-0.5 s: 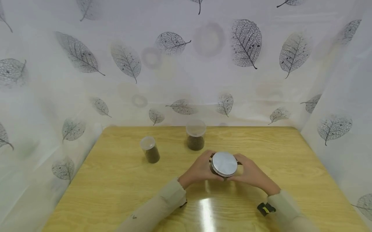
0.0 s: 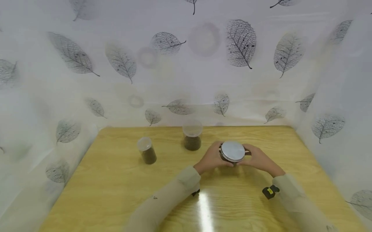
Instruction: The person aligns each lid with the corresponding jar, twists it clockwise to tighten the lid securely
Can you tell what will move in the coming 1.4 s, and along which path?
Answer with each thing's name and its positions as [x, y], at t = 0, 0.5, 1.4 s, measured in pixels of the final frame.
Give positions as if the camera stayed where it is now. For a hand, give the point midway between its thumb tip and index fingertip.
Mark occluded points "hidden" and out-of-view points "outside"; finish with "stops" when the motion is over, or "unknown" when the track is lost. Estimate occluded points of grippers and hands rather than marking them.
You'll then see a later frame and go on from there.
glass jar with silver lid: [232, 153] [237, 144] hidden
left hand: [231, 154] [236, 144] unknown
right hand: [237, 156] [242, 145] unknown

